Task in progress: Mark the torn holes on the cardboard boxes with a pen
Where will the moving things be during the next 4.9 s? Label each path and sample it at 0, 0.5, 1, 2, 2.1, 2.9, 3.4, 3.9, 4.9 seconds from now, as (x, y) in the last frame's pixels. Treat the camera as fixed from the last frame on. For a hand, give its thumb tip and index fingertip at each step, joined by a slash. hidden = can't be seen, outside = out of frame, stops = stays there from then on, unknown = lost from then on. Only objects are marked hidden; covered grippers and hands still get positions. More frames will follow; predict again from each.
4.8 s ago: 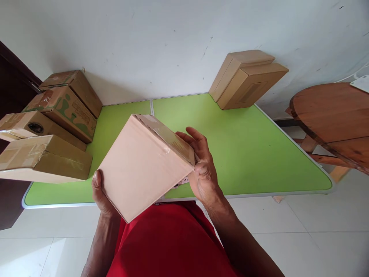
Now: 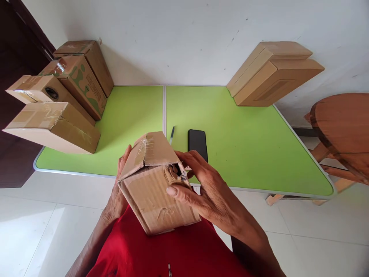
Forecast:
small torn cardboard box: (157, 185) (159, 179) (154, 180) (152, 181) (151, 180) (154, 182) (154, 177) (153, 171) (152, 176)
right hand: (165, 182)/(165, 159) (168, 164)/(169, 162) (168, 176)/(160, 151) (160, 178)/(155, 152) (162, 175)/(154, 153) (161, 168)/(158, 156) (161, 160)/(160, 155) (164, 145)/(160, 152) (167, 153)/(163, 162)

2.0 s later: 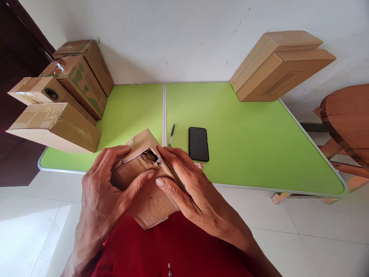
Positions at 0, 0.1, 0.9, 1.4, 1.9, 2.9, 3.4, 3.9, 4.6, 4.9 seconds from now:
small torn cardboard box: (148, 179) (148, 178) (150, 180) (150, 175) (149, 170) (148, 174) (139, 176) (147, 174) (139, 171) (136, 174)
left hand: (149, 167)/(132, 153) (143, 162)/(132, 151) (141, 163)/(136, 152) (168, 209)/(127, 142) unknown
right hand: (157, 176)/(152, 150) (158, 173)/(151, 151) (157, 166)/(154, 154) (156, 159)/(157, 153) (159, 143)/(157, 150) (163, 151)/(160, 160) (145, 155)/(156, 162) (161, 156)/(159, 164) (178, 139)/(181, 137) (186, 139)/(185, 139)

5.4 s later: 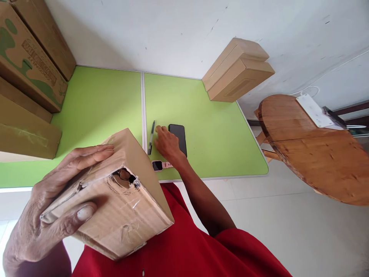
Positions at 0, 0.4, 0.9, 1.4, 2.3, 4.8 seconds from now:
small torn cardboard box: (115, 196) (123, 194) (129, 194) (131, 193) (126, 193) hidden
black and gray pen: (152, 137) (150, 135) hidden hidden (147, 125) (140, 139)
black smartphone: (179, 139) (179, 139) (179, 139) (179, 139) (179, 139) (198, 181)
left hand: (100, 200)/(109, 155) (108, 197)/(117, 149) (122, 189)/(129, 147) (127, 187)/(133, 143) (104, 184)/(118, 145) unknown
right hand: (160, 137)/(155, 134) (166, 128)/(159, 132) (187, 177)/(184, 175) (171, 174)/(166, 179) (149, 137)/(151, 141) (194, 166)/(192, 171)

